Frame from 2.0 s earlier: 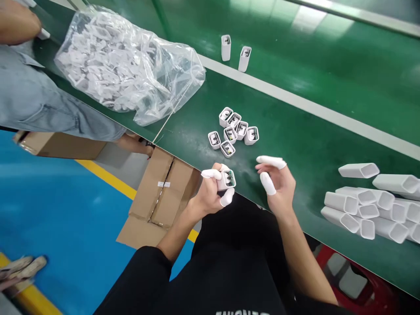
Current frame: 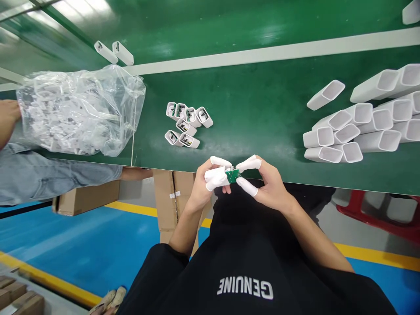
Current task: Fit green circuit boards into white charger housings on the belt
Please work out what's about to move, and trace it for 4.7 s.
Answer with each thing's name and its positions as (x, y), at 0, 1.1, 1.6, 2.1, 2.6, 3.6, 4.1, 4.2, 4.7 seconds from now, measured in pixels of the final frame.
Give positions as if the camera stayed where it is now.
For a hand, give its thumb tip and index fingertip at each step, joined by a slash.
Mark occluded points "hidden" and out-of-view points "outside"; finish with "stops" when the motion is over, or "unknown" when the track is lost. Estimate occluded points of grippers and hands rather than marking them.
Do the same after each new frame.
white charger housing: (217, 177) (225, 180) (226, 178) (228, 176) (238, 176) (239, 165) (243, 162) (244, 162) (240, 159)
green circuit board: (232, 175) (243, 189) (243, 186) (243, 184) (238, 177) hidden hidden hidden hidden
left hand: (226, 172)/(229, 170) (224, 173)/(230, 172) (228, 172)/(233, 171) (229, 170)/(236, 169) (234, 165)/(241, 171) (242, 176)/(237, 156) (247, 165)/(239, 159) (248, 165)/(239, 159) (243, 164)/(235, 153)
right hand: (238, 178)/(237, 172) (240, 203)/(250, 178) (240, 200)/(249, 176) (241, 195)/(249, 172) (236, 194)/(252, 166) (243, 176)/(246, 158) (247, 167)/(245, 159) (246, 167)/(247, 160) (246, 164)/(243, 152)

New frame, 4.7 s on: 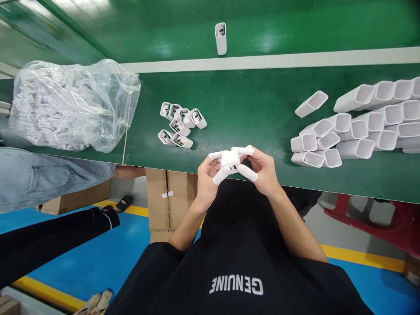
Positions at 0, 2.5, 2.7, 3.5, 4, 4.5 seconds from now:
white charger housing: (230, 161) (154, 167) (153, 144) (154, 134) stops
white charger housing: (182, 141) (182, 141) (182, 141) (190, 147) (223, 156) (227, 161)
left hand: (232, 165)/(226, 155) (160, 161)/(158, 159) (161, 143)/(157, 142) (193, 149)/(184, 144) (226, 162)/(230, 150) (220, 167)/(232, 166)

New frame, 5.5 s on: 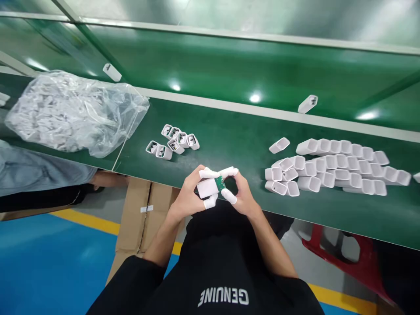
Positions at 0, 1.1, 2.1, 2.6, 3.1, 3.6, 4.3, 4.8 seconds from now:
white charger housing: (207, 187) (214, 197) (214, 197) (216, 198) (220, 197) (224, 198) (228, 193) (229, 190)
green circuit board: (220, 184) (230, 205) (227, 206) (227, 206) (221, 198) hidden hidden hidden
left hand: (214, 193)/(219, 178) (225, 218)/(222, 191) (227, 222)/(220, 189) (227, 225)/(223, 192) (226, 215)/(219, 188) (219, 217)/(219, 186) (229, 200)/(222, 197) (233, 199)/(225, 187)
right hand: (220, 189)/(220, 180) (225, 221)/(238, 197) (222, 220)/(233, 199) (222, 218)/(232, 197) (220, 217)/(231, 193) (219, 213)/(227, 188) (234, 197)/(224, 184) (234, 195)/(226, 182)

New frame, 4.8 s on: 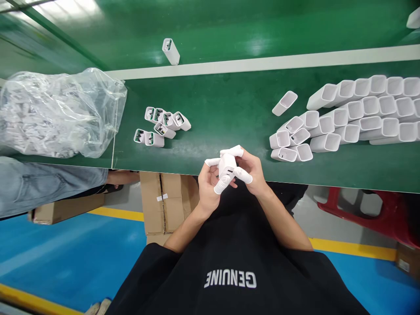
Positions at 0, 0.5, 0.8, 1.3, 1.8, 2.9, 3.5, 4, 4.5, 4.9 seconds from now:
white charger housing: (227, 166) (229, 165) (231, 165) (230, 163) (232, 163) (230, 164) (229, 165) (230, 159) (217, 154) (197, 137)
left hand: (233, 176)/(223, 165) (233, 174)/(225, 160) (238, 176)/(230, 166) (237, 174)/(226, 164) (239, 173)/(229, 164) (239, 172)/(227, 168) (239, 172)/(227, 169) (236, 167)/(225, 156) (227, 162)/(208, 147) (198, 142)/(197, 133)
right hand: (232, 171)/(224, 159) (232, 169)/(227, 156) (235, 164)/(227, 158) (233, 164)/(226, 159) (234, 160)/(227, 153) (232, 160)/(224, 158) (232, 159)/(225, 160) (237, 157)/(226, 153) (243, 152)/(231, 141) (247, 148)/(231, 149)

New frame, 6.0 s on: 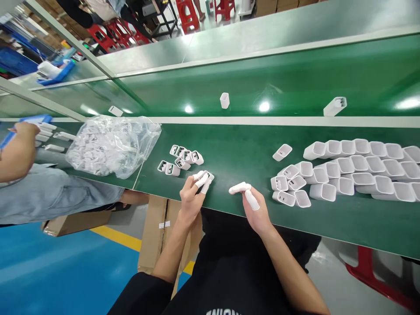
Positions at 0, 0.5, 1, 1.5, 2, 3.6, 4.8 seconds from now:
white charger housing: (207, 179) (221, 160) (221, 160) (220, 161) (224, 162) (227, 164) (233, 178)
empty white charger housing: (225, 101) (225, 101) (225, 101) (225, 101) (182, 104) (252, 147) (252, 147)
left hand: (208, 183)/(209, 178) (223, 161)/(223, 160) (223, 161)/(224, 161) (224, 163)/(226, 158) (222, 163)/(225, 161) (229, 165)/(230, 162) (222, 172)/(236, 171)
right hand: (245, 190)/(233, 193) (251, 187)/(237, 193) (246, 187)/(236, 195) (189, 83)/(189, 86) (190, 106)/(189, 107) (233, 243)/(231, 236) unknown

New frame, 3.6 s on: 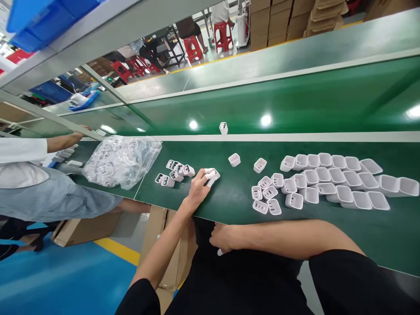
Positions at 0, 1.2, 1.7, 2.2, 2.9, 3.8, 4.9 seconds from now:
white charger housing: (213, 176) (214, 188) (218, 190) (215, 181) (212, 168) (192, 165) (211, 169)
left hand: (214, 177)/(215, 174) (204, 183)/(217, 182) (210, 186)/(215, 177) (206, 175)/(209, 171) (209, 164)/(211, 161) (183, 163)/(186, 157) (215, 171)/(216, 168)

